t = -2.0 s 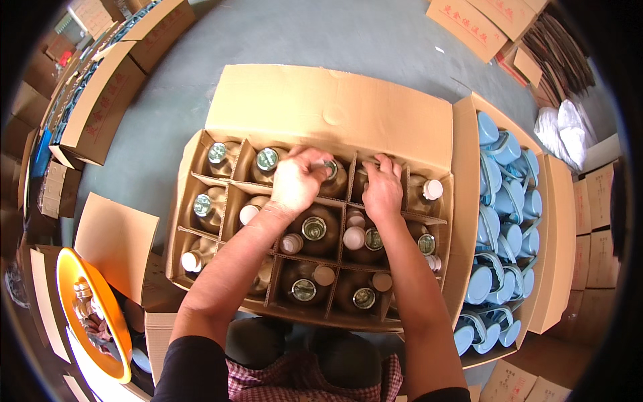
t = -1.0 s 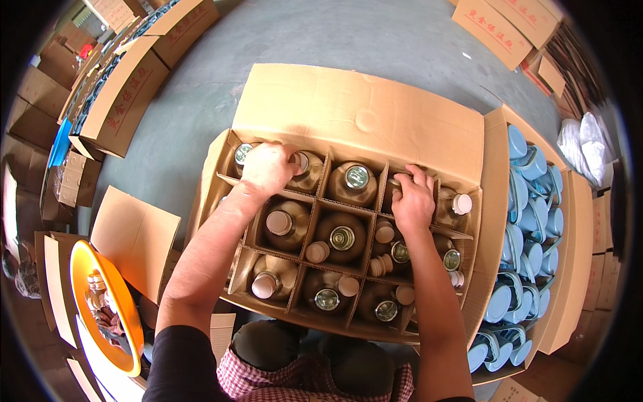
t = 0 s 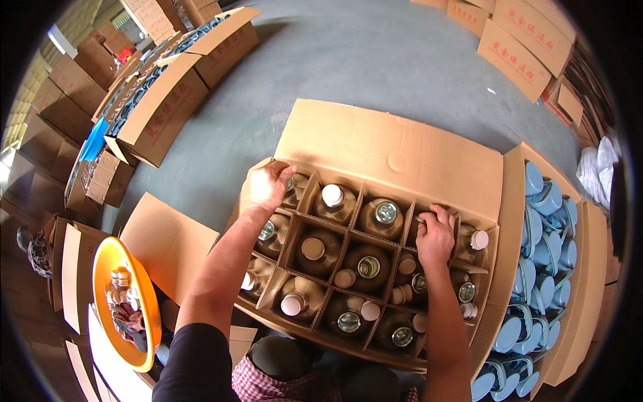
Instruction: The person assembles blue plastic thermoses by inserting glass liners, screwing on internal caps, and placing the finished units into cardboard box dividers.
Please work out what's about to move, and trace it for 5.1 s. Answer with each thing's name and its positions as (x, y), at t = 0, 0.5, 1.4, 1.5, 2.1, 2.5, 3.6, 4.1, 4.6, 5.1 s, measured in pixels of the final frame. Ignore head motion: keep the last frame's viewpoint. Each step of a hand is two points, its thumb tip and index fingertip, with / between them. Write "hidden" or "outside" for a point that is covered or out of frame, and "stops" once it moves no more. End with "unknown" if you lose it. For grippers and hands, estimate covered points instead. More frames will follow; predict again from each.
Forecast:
pale round stopper: (401, 294) (401, 294) (398, 278) (396, 271) hidden hidden (386, 211) stops
left hand: (297, 169)/(289, 167) (298, 179)/(293, 177) (304, 179)/(303, 176) (304, 180)/(303, 176) (307, 176)/(303, 173) (259, 183)/(258, 169) (118, 276)/(116, 271) (251, 239)/(258, 221) (276, 199)/(270, 212) (268, 200)/(268, 198)
right hand: (425, 226)/(425, 217) (427, 228)/(426, 218) (404, 291)/(412, 272) (403, 282)/(412, 263) (369, 204)/(376, 204) (373, 202)/(378, 194) (290, 384)/(286, 378) (300, 377)/(298, 367) (306, 384)/(303, 371) (325, 395)/(322, 382)

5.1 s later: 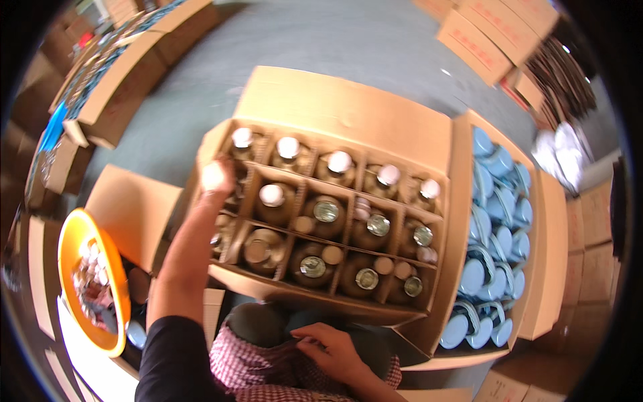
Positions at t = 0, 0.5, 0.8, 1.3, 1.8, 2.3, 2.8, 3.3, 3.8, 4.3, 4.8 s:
open cardboard box of blue thermoses: (492, 239) (492, 239) (492, 239) (492, 239) (492, 239) (492, 239) (492, 239) (492, 239) (492, 239) (490, 278) (479, 320)
left hand: (235, 160)/(234, 158) (243, 173)/(244, 166) (247, 293)/(251, 285) (250, 320)/(252, 311) (273, 310)/(275, 301) (293, 313)/(297, 305) (298, 313)/(300, 304) (295, 317)/(298, 308) (284, 321)/(285, 312) (258, 324)/(259, 318) (261, 322)/(262, 315)
right hand: (303, 344)/(299, 330) (303, 322)/(302, 311) (332, 323)/(332, 317) (397, 367)/(403, 365) outside outside outside outside (443, 362)/(455, 351) (421, 334)/(425, 336) (394, 384)/(400, 385)

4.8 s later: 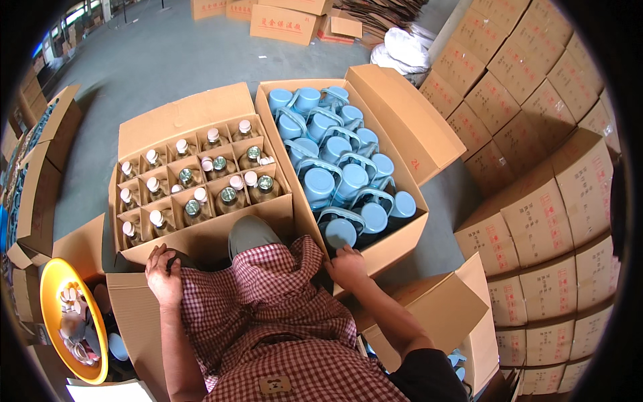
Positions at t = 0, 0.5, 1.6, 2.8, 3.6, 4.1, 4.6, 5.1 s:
blue plastic thermos: (340, 233) (339, 243) (152, 231) (142, 255) (161, 249) (155, 244) (168, 234) (172, 231)
grey thermos base cap: hidden hidden (76, 199) (112, 203) (147, 170) (143, 170) (154, 163) (160, 155)
open cardboard box of blue thermoses: (340, 171) (331, 157) stops
left hand: (175, 263)/(172, 255) (175, 264)/(172, 257) (146, 215)/(153, 203) (74, 206)/(113, 155) (150, 198)/(148, 163) (147, 192)/(144, 164) (158, 181)/(157, 155) (162, 172)/(161, 152)
right hand: (326, 264)/(335, 264) (339, 239)/(345, 229) (276, 279)/(267, 287) (151, 189)/(119, 162) (263, 179)/(268, 176) (260, 184)/(263, 173) (260, 185)/(268, 185) (266, 197)/(264, 177)

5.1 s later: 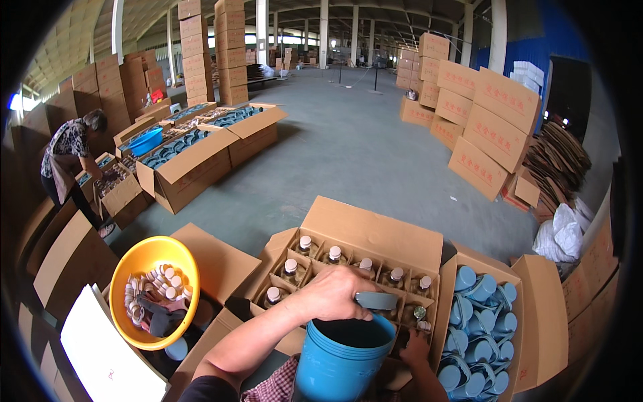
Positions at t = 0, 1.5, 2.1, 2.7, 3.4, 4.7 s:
silvery glass liner: hidden (388, 266) (365, 347) (372, 349) hidden hidden
blue plastic thermos: (340, 362) (348, 379) (346, 386) (357, 381) (351, 386) (348, 380)
grey thermos base cap: (375, 299) (290, 258) (277, 299) (329, 253) (381, 336) (367, 332)
left hand: (367, 315)/(377, 296) (346, 238)/(371, 231) (316, 302)/(335, 313) (294, 242)/(303, 236) (355, 359)/(370, 337) (342, 336)/(340, 331)
right hand: (401, 349)/(411, 332) (455, 216)/(454, 189) (387, 359)/(364, 325) (381, 357)/(367, 337) (437, 309)/(399, 317) (441, 340)/(400, 313)

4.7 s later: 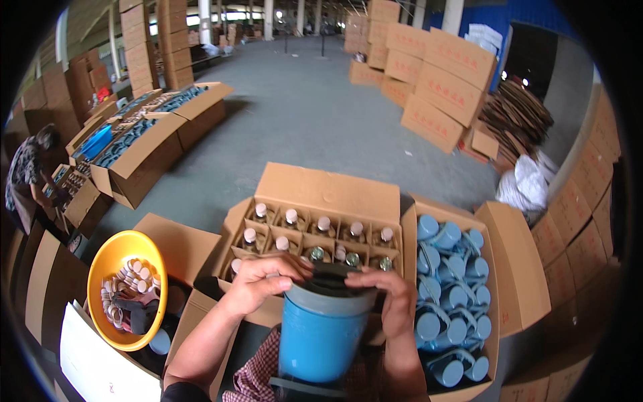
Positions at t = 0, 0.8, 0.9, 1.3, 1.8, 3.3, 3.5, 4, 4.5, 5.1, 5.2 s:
blue plastic thermos: (321, 337) (307, 339) (309, 345) (303, 343) (304, 373) (362, 338) (412, 359) (458, 365) (421, 376) stops
grey thermos base cap: (332, 284) (335, 288) (358, 294) (349, 294) (354, 313) (387, 258) (458, 282) hidden hidden hidden hidden
left hand: (305, 290)/(305, 287) (319, 303)/(324, 291) (350, 303)/(348, 284) (335, 306)/(324, 298) (327, 275)/(335, 275) (318, 340)/(322, 334) (367, 339)/(373, 337) (361, 343)/(366, 345) (352, 342)/(359, 342) unknown
right hand: (409, 286)/(365, 264) (417, 289)/(357, 260) (423, 277)/(367, 258) (380, 270)/(358, 273) (389, 306)/(369, 302) outside/(315, 390) outside (503, 349)/(494, 345) (436, 381)/(441, 372) (465, 359)/(475, 350) (462, 360)/(473, 350)

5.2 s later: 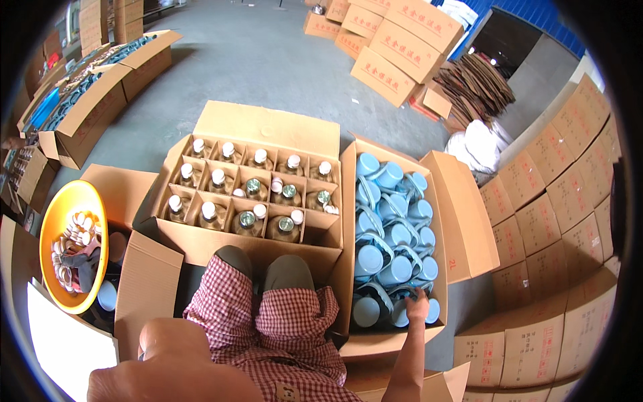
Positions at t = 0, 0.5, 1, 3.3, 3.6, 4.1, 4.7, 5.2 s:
blue plastic thermos: (402, 313) (402, 313) (400, 313) hidden (190, 248) (252, 299) (255, 261) (190, 283)
grey thermos base cap: hidden hidden hidden hidden (191, 133) (312, 196) (294, 183) (231, 194)

